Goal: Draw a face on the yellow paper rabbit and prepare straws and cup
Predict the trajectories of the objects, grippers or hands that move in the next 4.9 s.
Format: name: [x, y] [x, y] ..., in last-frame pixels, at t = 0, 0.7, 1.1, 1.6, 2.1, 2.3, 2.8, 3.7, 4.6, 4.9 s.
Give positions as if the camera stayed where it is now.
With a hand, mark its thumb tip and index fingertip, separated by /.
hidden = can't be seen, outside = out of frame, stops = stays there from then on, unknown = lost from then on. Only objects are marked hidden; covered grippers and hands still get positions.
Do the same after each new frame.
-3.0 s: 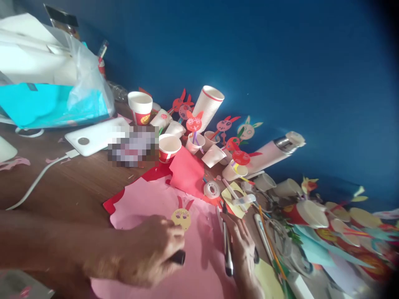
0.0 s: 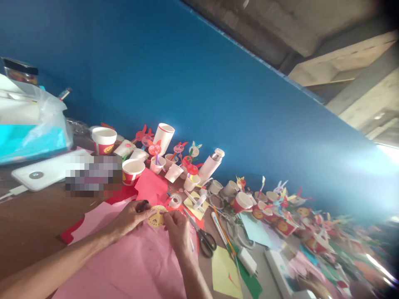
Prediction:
yellow paper rabbit with red ears: [156, 217] [168, 207] [168, 205] [168, 206] [161, 200] [154, 203] [150, 206] [185, 184] [211, 176] [188, 183]
black marker cap: [143, 206] [142, 203] [143, 206] [145, 208] [146, 215] stops
left hand: [160, 209]/[148, 216] [154, 201]/[144, 211] [152, 208]/[153, 202] [151, 211]/[154, 207] [148, 195]/[152, 199] [151, 196]/[151, 202] [152, 198]/[147, 204] [139, 186]/[139, 192] [157, 189]/[153, 200] unknown
right hand: [166, 213]/[164, 225] [176, 207]/[172, 217] [176, 207]/[171, 217] [175, 208]/[171, 218] [170, 198]/[169, 209] [163, 200]/[162, 212] [160, 204]/[158, 215] [191, 188]/[189, 195] [215, 182]/[211, 190] [194, 187]/[193, 195]

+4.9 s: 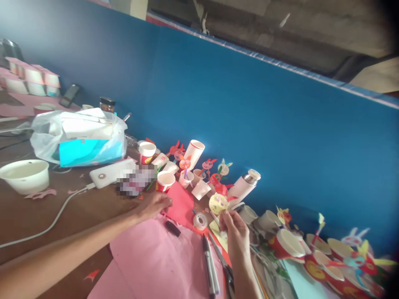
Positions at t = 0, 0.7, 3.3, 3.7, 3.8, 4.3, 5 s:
yellow paper rabbit with red ears: [218, 204] [189, 218] hidden [195, 228] [195, 225] [186, 218] [186, 217]
right hand: [225, 209]/[223, 219] [193, 218]/[193, 230] unknown

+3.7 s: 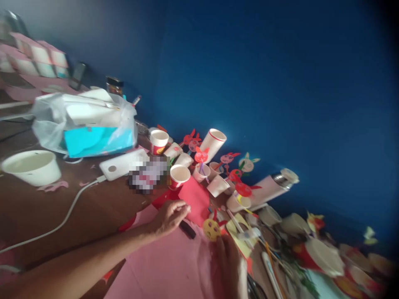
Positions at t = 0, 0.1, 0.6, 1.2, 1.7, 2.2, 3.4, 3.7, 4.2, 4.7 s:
yellow paper rabbit with red ears: [212, 229] [212, 226] [201, 217] stops
left hand: [190, 207]/[186, 217] [188, 201]/[186, 211] [160, 168]/[165, 173] [150, 182]/[160, 172] [181, 209]/[192, 205] [186, 216]/[192, 215] [183, 196]/[178, 207] [186, 200]/[181, 212] [191, 206]/[184, 221] [190, 205]/[184, 220]
right hand: [220, 238]/[217, 244] [221, 234]/[217, 242] [212, 221]/[211, 220] [193, 232]/[196, 221] [207, 248]/[200, 248] [213, 261]/[207, 259] [206, 270]/[203, 260] [215, 245]/[210, 246] [203, 220]/[207, 214] [207, 220]/[206, 219]

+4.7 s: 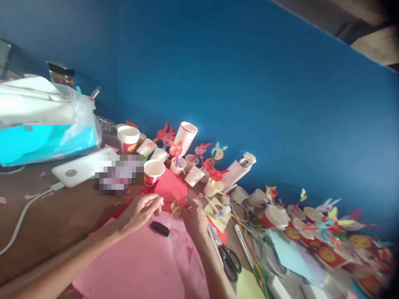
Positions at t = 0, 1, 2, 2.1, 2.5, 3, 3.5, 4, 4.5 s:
yellow paper rabbit with red ears: [177, 208] [189, 208] [198, 205] stops
red and white paper cup: [153, 173] [153, 173] [154, 172] [153, 172] [155, 173] [154, 172] [153, 173] [148, 180] [141, 182]
red paper sheet: [171, 189] [171, 189] [171, 189] [171, 189] [171, 189] [171, 189] [171, 189] [171, 189] [172, 199]
left hand: [164, 197]/[159, 212] [161, 193]/[158, 204] [152, 184]/[150, 184] [155, 185]/[151, 186] [157, 184]/[153, 186] [153, 179]/[146, 178] [158, 179]/[148, 163] [153, 187]/[146, 164] [149, 191]/[144, 165]
right hand: [185, 208]/[184, 208] [201, 211]/[197, 214] [207, 207]/[208, 203] [207, 210]/[208, 203] [194, 225]/[190, 227] [197, 230]/[193, 236] [205, 233]/[199, 237] [191, 230]/[188, 240] [185, 220]/[180, 220]

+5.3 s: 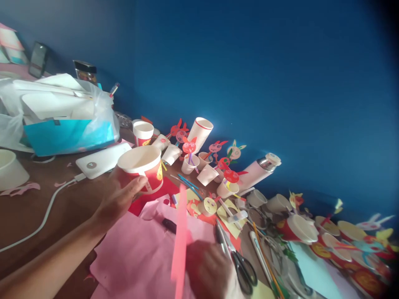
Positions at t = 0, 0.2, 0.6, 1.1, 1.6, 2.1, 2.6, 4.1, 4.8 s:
black marker cap: [170, 225] [170, 225] [170, 225] [180, 228] [184, 218] [179, 210] [177, 208] [197, 227] [197, 228]
silver-barrelled black marker: [221, 239] [221, 239] [221, 239] [221, 239] [221, 239] [226, 265] [227, 254] [203, 246] [206, 250]
red and white paper cup: [142, 169] [146, 172] [154, 178] [166, 186] stops
red paper sheet: [180, 241] [148, 268] [150, 274] stops
right hand: [195, 254]/[182, 259] [174, 284]/[174, 298] [185, 251]/[182, 257] [190, 235]/[188, 235] [192, 231]/[190, 232] [215, 237]/[216, 246] [222, 250]/[219, 255] [208, 242]/[206, 246] [189, 222]/[189, 226]

